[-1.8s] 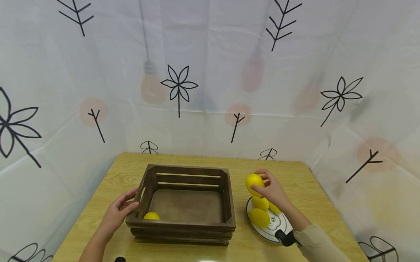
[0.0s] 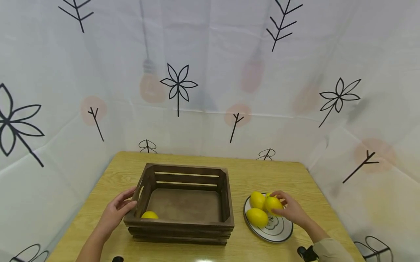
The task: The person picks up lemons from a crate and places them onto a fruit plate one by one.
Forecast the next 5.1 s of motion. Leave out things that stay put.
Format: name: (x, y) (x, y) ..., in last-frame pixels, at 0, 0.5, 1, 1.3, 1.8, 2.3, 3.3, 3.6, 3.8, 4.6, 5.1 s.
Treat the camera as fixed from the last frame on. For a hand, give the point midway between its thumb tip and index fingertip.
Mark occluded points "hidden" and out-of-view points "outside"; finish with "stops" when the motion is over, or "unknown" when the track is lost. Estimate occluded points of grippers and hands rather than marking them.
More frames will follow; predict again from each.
yellow lemon: (273, 207) (275, 214) (280, 216) stops
right hand: (277, 204) (278, 213) (282, 217) (283, 216) (286, 210) (284, 201) (268, 190) (261, 187) (258, 185) (248, 175) (241, 170)

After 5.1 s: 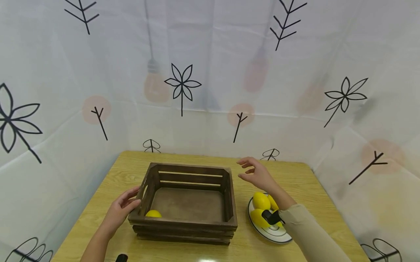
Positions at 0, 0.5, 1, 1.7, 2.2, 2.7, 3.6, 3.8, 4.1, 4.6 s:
right hand: (244, 169) (236, 167) (229, 162) (218, 159) (208, 160) (198, 162) (179, 174) (177, 176) (170, 181) (166, 197)

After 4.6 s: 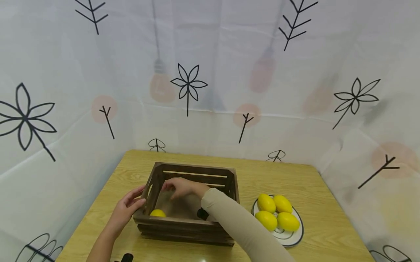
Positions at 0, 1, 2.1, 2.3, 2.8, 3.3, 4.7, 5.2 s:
yellow lemon: (158, 215) (158, 216) (181, 208) (179, 205) (172, 186) (183, 174) (240, 175) (259, 184)
right hand: (171, 197) (162, 220) (184, 212) (183, 209) (175, 191) (184, 178) (242, 178) (260, 185)

